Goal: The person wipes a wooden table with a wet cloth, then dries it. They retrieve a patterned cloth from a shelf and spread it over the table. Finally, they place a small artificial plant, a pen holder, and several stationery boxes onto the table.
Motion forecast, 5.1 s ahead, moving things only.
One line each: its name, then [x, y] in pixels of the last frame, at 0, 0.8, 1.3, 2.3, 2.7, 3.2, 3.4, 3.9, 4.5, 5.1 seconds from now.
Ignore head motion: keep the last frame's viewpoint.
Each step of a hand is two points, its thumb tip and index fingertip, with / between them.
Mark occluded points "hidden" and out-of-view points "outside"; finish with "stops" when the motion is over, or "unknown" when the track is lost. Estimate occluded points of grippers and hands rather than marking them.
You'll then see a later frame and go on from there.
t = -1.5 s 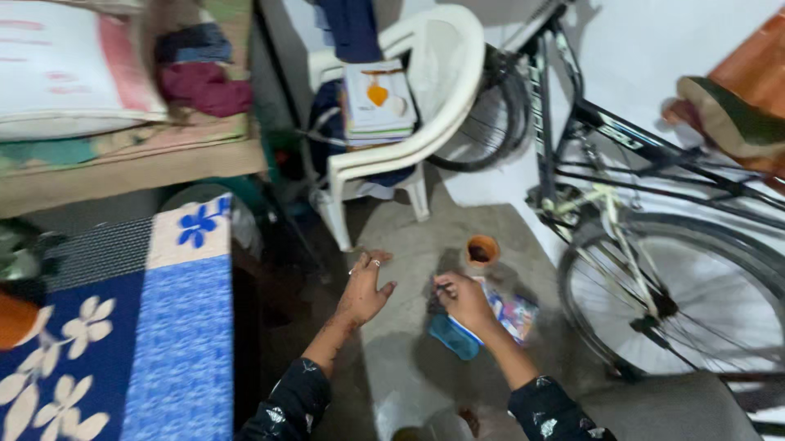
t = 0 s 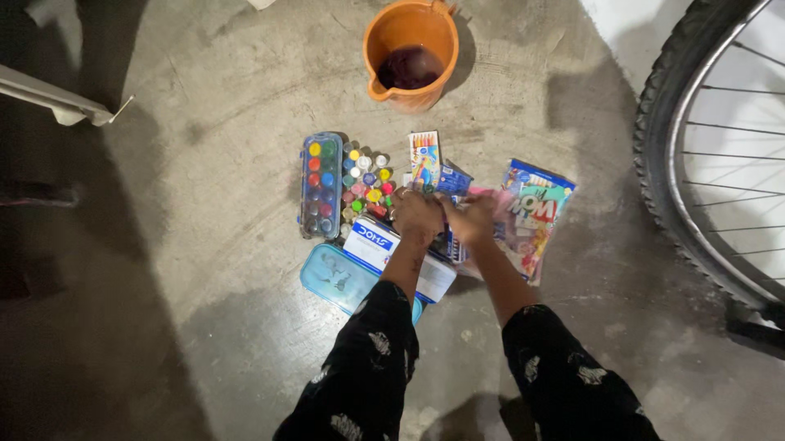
white and blue DOMS geometry box: [383, 254] [383, 254] [383, 254] [383, 254] [383, 254] [403, 245] [404, 253] [358, 218] hidden hidden
slim colour pencil box: [424, 160] [498, 177] [485, 172] [432, 218] [389, 263] [443, 268] [447, 271] [414, 284] hidden hidden
pink craft paper pack: [493, 208] [461, 232] [445, 187] [402, 226] [377, 276] [418, 271] [421, 272] [371, 262] hidden hidden
bundle of colourful stationery packets: [532, 220] [498, 251] [505, 236] [473, 202] [429, 256] [482, 281] [492, 292] [493, 297] hidden hidden
left hand: [433, 191]/[411, 191] [460, 186]/[451, 190] [501, 197]/[431, 195] [456, 219]/[439, 209] [408, 258]/[367, 256] [458, 276]/[418, 264] [463, 274]/[382, 278] [445, 284]/[393, 237] unknown
right hand: [441, 198]/[473, 200] [509, 191]/[508, 195] [507, 203]/[513, 207] [461, 199]/[467, 139] [408, 246]/[418, 221] [474, 261]/[474, 264] [481, 270]/[479, 273] [480, 249]/[461, 255] unknown

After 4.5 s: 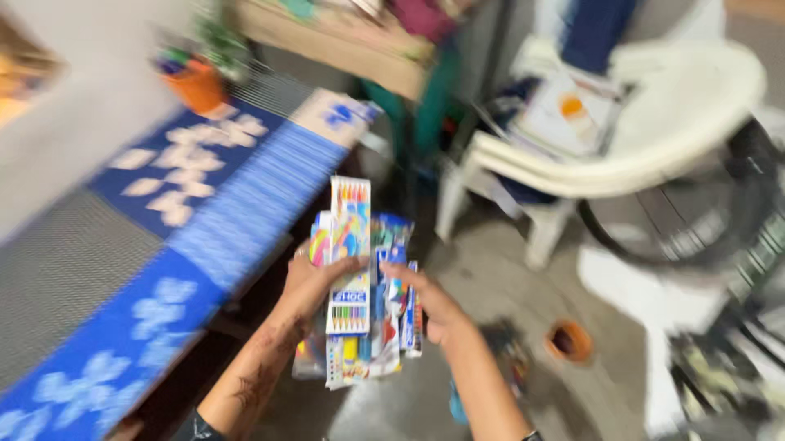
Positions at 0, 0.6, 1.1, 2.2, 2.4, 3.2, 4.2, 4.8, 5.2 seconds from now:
blue plastic pencil case: [459, 402] hidden hidden [477, 398] [479, 400] [501, 370] [413, 330] [186, 260] [206, 230]
watercolour paint palette: [524, 320] [524, 320] [524, 320] [524, 320] [524, 320] [530, 340] [415, 252] [251, 201] [161, 173]
set of small paint pots: [544, 333] [544, 333] [544, 333] [544, 333] [543, 338] [534, 361] [465, 295] [232, 201] [243, 184]
slim colour pencil box: [350, 255] [96, 237] outside stops
pink craft paper pack: [319, 249] [60, 239] hidden hidden hidden hidden hidden hidden [110, 250]
bundle of colourful stationery packets: [374, 306] [114, 277] [60, 288] stops
left hand: [361, 261]/[352, 242] [97, 236]/[108, 239] [139, 213]/[94, 183] [499, 395]/[460, 379] [501, 399]/[462, 374] [509, 357]/[509, 356] [410, 322]/[426, 313] [168, 243]/[196, 232] [204, 203]/[212, 206]
right hand: [386, 267]/[373, 268] [123, 233]/[128, 246] [220, 216]/[245, 209] [527, 405]/[535, 409] [529, 373]/[567, 397] [511, 381]/[529, 394] [458, 336]/[455, 333] [250, 249]/[245, 254] [251, 207]/[251, 204]

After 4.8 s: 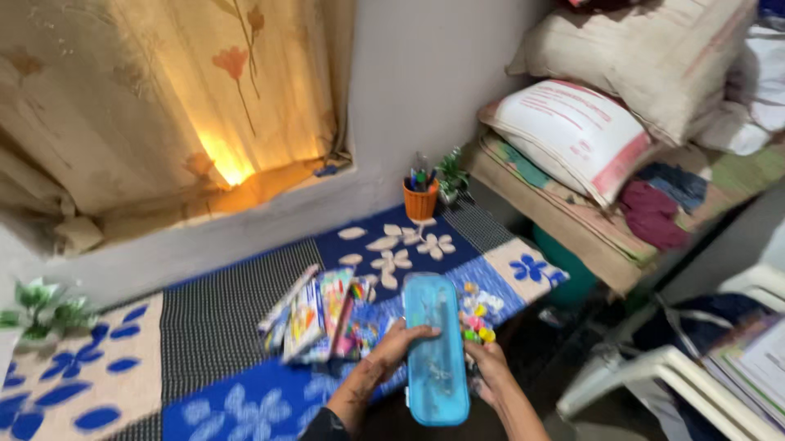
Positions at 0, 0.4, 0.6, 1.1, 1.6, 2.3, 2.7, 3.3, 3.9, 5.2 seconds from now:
blue plastic pencil case: [434, 349] [421, 302] [418, 283] [351, 233] [221, 268] [150, 302] [142, 302] [156, 296] stops
watercolour paint palette: [476, 316] [414, 262] [414, 268] [413, 283] stops
set of small paint pots: [478, 318] [466, 294] [464, 267] [453, 262] stops
left hand: [436, 337]/[443, 329] [435, 294]/[429, 291] [429, 280]/[424, 279] [342, 229]/[344, 230] [218, 275]/[225, 277] [152, 327]/[139, 325] [147, 336]/[121, 339] [282, 309]/[268, 299] [333, 297]/[310, 264] [325, 321]/[314, 293]
right hand: [462, 350]/[452, 349] [455, 303]/[453, 299] [456, 278]/[459, 278] [385, 247]/[387, 238] [269, 295]/[262, 252] [207, 310]/[196, 272] [190, 315]/[193, 274] [292, 257]/[300, 247] [353, 265]/[357, 278] [365, 238]/[377, 246]

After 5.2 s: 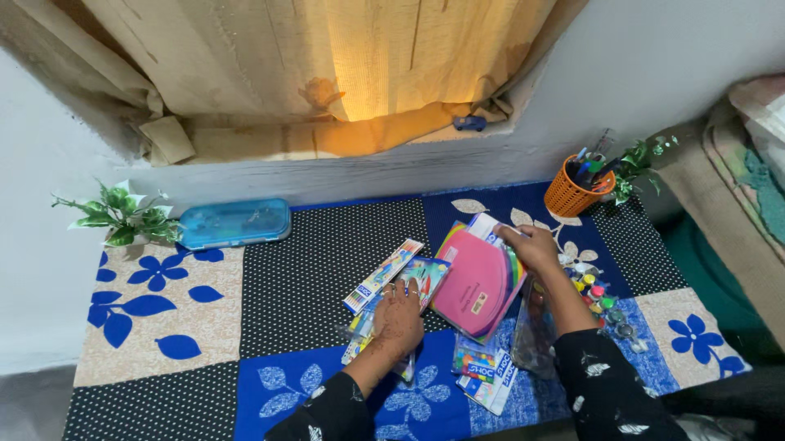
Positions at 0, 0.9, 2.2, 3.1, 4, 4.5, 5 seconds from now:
white and blue DOMS geometry box: hidden [553, 178] [261, 210] [238, 220] stops
white and blue DOMS geometry box: [486, 228] [608, 202] [305, 240] [257, 205] [229, 201] stops
slim colour pencil box: [383, 276] [383, 276] [383, 276] [383, 276] [383, 276] [386, 266] [374, 252]
pink craft paper pack: [476, 283] [512, 277] [490, 256] stops
left hand: [414, 317]/[409, 276] [498, 268]/[467, 222] [225, 213]/[222, 217] [220, 231]/[181, 218] [257, 240]/[206, 247] [380, 281]/[357, 269] [359, 279]/[356, 276]
right hand: [496, 230]/[505, 242] [603, 155]/[618, 153] [332, 212]/[336, 221] [280, 213]/[302, 204] [301, 229]/[316, 208] [414, 265]/[433, 251] [394, 256]/[404, 246]

